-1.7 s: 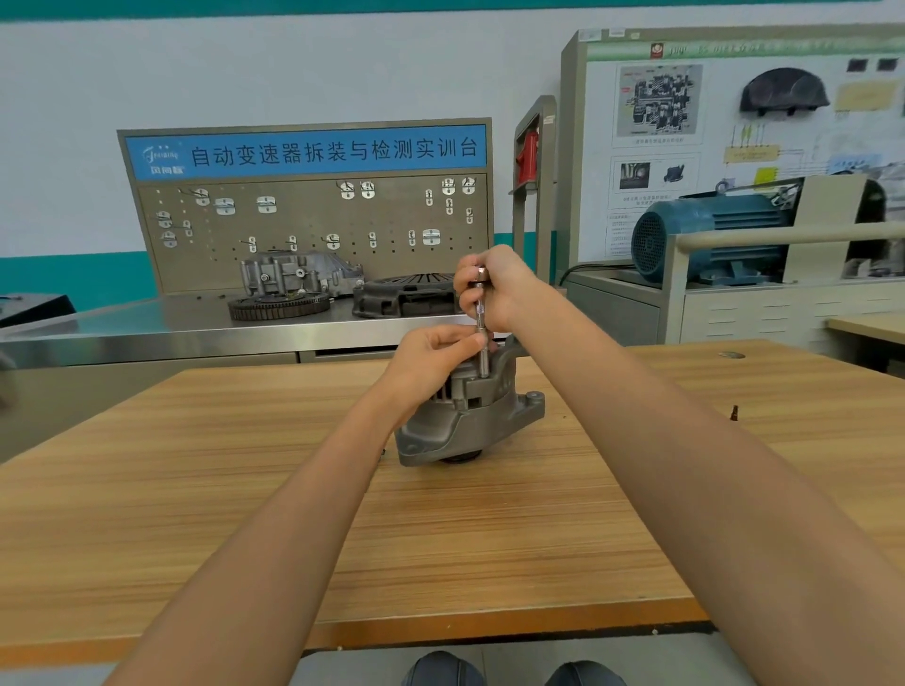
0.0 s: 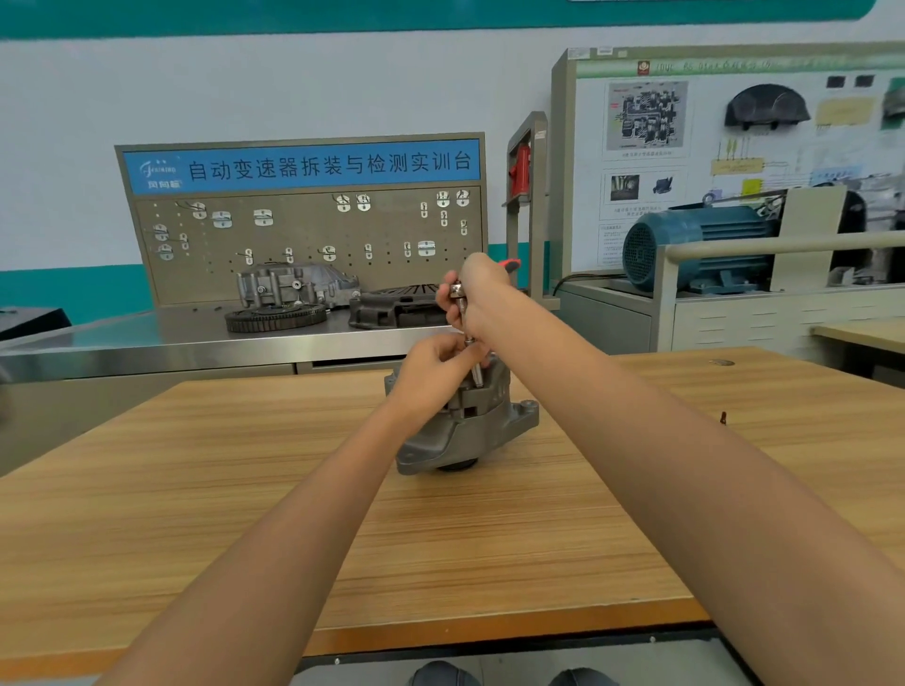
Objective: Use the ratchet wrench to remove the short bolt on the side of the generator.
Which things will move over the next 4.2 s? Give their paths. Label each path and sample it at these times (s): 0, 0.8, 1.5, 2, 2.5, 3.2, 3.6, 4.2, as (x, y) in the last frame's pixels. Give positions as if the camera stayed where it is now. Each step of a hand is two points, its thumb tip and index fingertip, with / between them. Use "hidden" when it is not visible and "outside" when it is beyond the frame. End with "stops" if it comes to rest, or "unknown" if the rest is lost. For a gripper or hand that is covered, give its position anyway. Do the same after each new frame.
red-handled ratchet wrench with extension socket: (460, 291) (501, 285) (532, 286) (474, 288) (510, 272) (467, 287) stops
left hand: (485, 342)/(491, 359) (480, 353)/(483, 349) (466, 354)/(470, 353) (488, 349)/(499, 350) (447, 359)/(460, 350) (478, 354)/(481, 367) (481, 343)/(487, 356) (480, 348)/(488, 368)

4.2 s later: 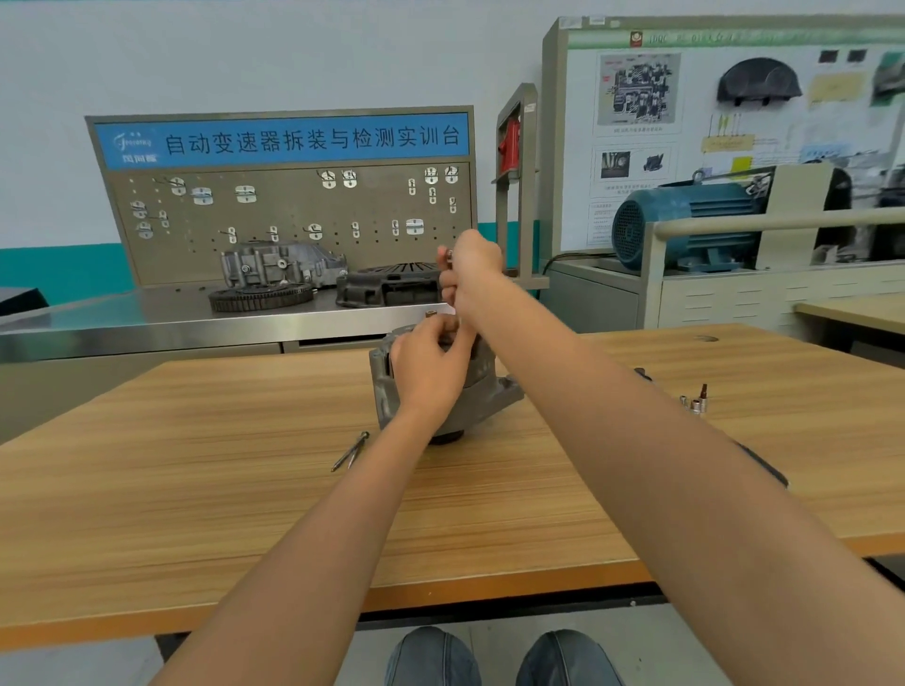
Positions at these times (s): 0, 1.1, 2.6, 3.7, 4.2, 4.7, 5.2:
red-handled ratchet wrench with extension socket: (450, 259) (486, 249) (478, 247) (453, 257) (496, 248) (503, 244) (413, 257)
left hand: (465, 321)/(472, 340) (463, 325)/(472, 339) (452, 332)/(463, 335) (461, 322)/(470, 323) (457, 332)/(466, 331) (436, 336)/(441, 341) (449, 325)/(457, 344)
right hand: (459, 246)/(446, 241) (472, 242)/(467, 260) (437, 242)/(418, 260) (447, 226)/(438, 263) (440, 235)/(435, 268) (430, 252)/(431, 264) (411, 232)/(400, 266)

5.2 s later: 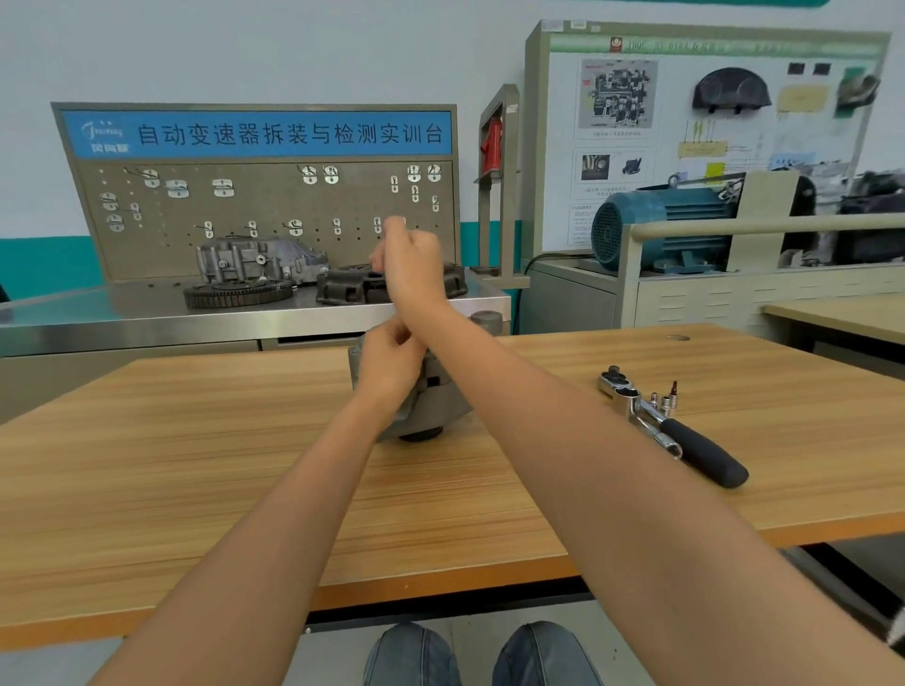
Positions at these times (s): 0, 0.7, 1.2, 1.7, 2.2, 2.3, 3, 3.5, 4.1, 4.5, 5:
red-handled ratchet wrench with extension socket: (392, 255) (437, 252) (436, 257) (456, 241) (480, 250) (501, 255) (434, 260) stops
left hand: (428, 322)/(435, 341) (439, 325)/(449, 329) (442, 321)/(449, 323) (434, 330)/(446, 326) (429, 329)/(433, 330) (421, 324)/(429, 329) (452, 322)/(453, 318) (468, 358)/(436, 330) (466, 373)/(426, 341) (464, 367)/(425, 343) (461, 357)/(426, 334)
right hand: (389, 229)/(379, 263) (421, 228)/(426, 259) (428, 236)/(422, 262) (405, 232)/(409, 265) (412, 252)/(416, 266) (417, 260)/(429, 254) (430, 230)/(431, 247) stops

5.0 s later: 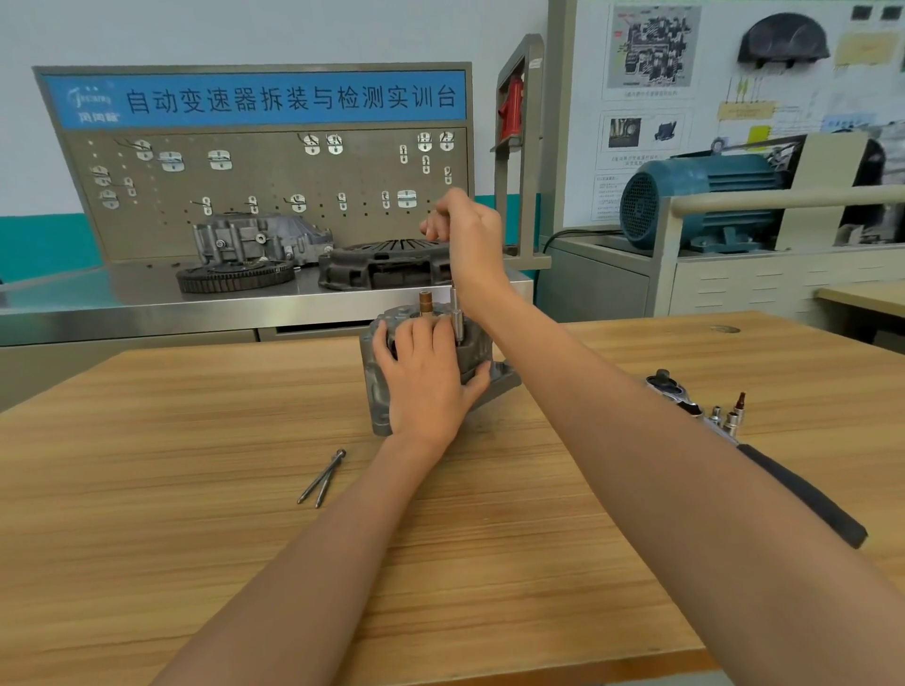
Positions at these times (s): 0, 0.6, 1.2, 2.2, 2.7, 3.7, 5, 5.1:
red-handled ratchet wrench with extension socket: (451, 238) (450, 229) (446, 232) (495, 221) (445, 229) (468, 222) (462, 254) (469, 232)
gray metal generator: (434, 371) (437, 351) (436, 342) stops
left hand: (481, 362)/(439, 334) (477, 346)/(440, 321) (475, 327)/(445, 314) (433, 289)/(436, 298) (461, 289)/(468, 279) (448, 296)/(453, 293) (465, 288)/(468, 281) (464, 287)/(464, 278)
right hand: (440, 206)/(442, 233) (442, 208)/(440, 231) (434, 208)/(434, 230) (420, 224)/(430, 231) (442, 203)/(440, 228) (426, 213)/(432, 236) (455, 207)/(451, 230) (462, 202)/(457, 229)

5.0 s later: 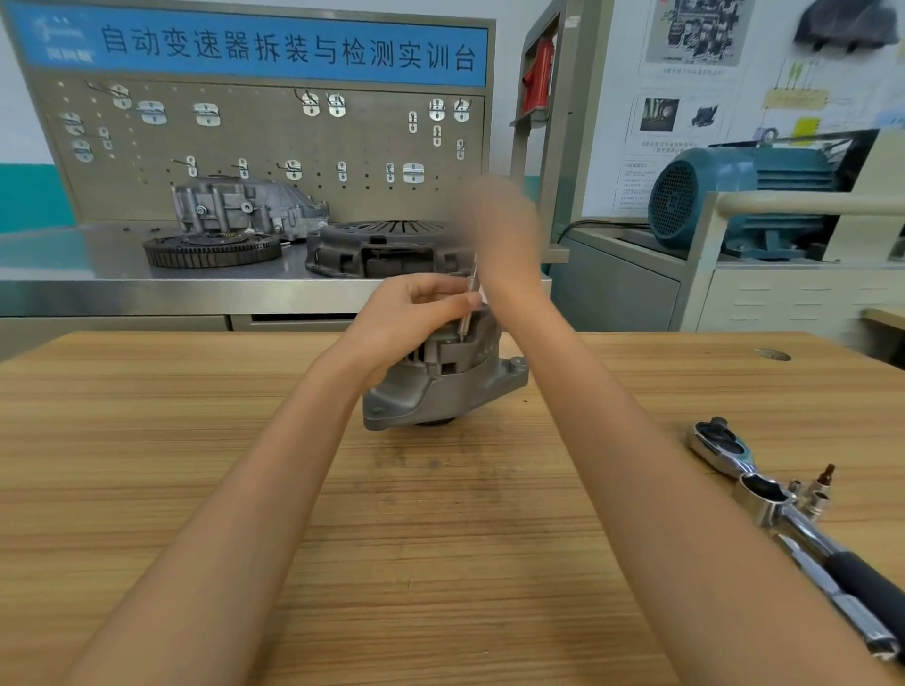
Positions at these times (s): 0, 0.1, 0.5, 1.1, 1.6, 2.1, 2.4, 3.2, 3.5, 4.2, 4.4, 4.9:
red-handled ratchet wrench with extension socket: (477, 255) (488, 225) (485, 218) (464, 209) (521, 213) (469, 211) (463, 219) (418, 212) (413, 210) (459, 213) (451, 212) (490, 209)
left hand: (477, 300)/(481, 290) (476, 298)/(475, 284) (473, 302)/(483, 289) (459, 298)/(476, 281) (442, 308)/(455, 310) (468, 297)/(483, 304) (467, 293)/(482, 287) (466, 295)/(482, 295) (452, 307)/(472, 319) (453, 308)/(470, 312) (467, 295)/(480, 288) (443, 300)/(456, 305)
right hand: (472, 189)/(464, 223) (482, 183)/(473, 222) (472, 184)/(472, 221) (439, 200)/(434, 182) (436, 223)/(452, 183) (438, 214)/(431, 210) (451, 209)/(438, 209) (428, 206)/(407, 213) (420, 207)/(410, 210) (435, 221)/(433, 207) (442, 213)/(433, 210) (432, 222)/(438, 207)

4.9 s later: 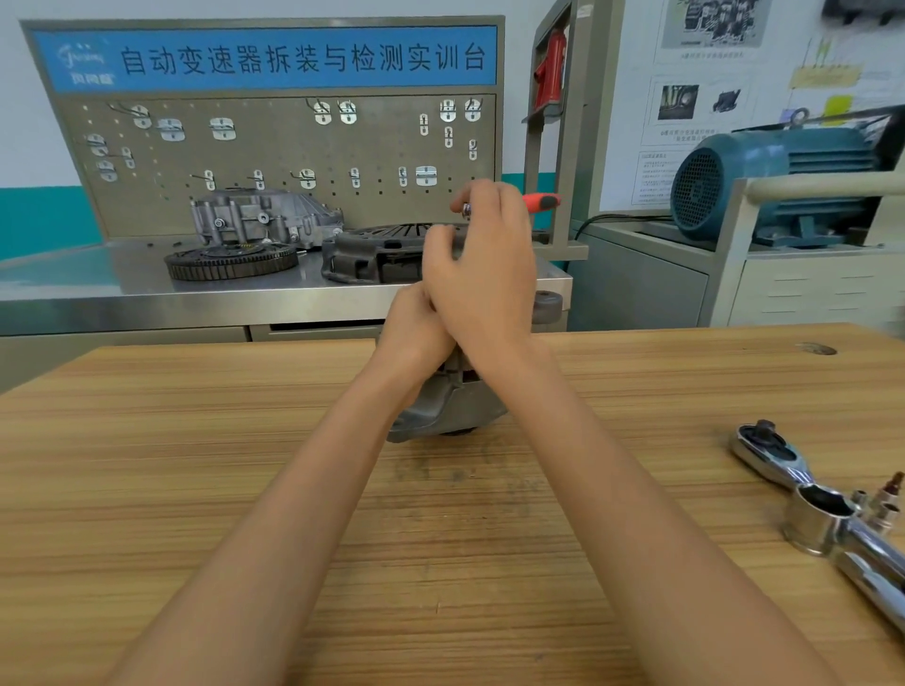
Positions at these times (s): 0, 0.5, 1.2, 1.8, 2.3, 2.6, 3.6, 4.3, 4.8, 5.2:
red-handled ratchet wrench with extension socket: (509, 206) (481, 212) (562, 206) (535, 204) (565, 211) (511, 208) (534, 201) (552, 211) (479, 210) (550, 209)
left hand: (462, 304)/(476, 309) (479, 308)/(497, 304) (462, 314)/(477, 324) (491, 298)/(496, 287) (473, 310)/(487, 308) (495, 292)/(515, 293) (466, 318)/(480, 325) (470, 311)/(486, 307) (486, 296)/(497, 288) (459, 317)/(470, 321)
right hand: (448, 223)/(454, 207) (462, 195)/(446, 203) (463, 191)/(484, 187) (455, 191)/(447, 201) (473, 188)/(476, 189) (490, 197)/(463, 205) (471, 187)/(454, 211) (473, 188)/(474, 216) (462, 166)/(464, 210) (460, 192)/(470, 207)

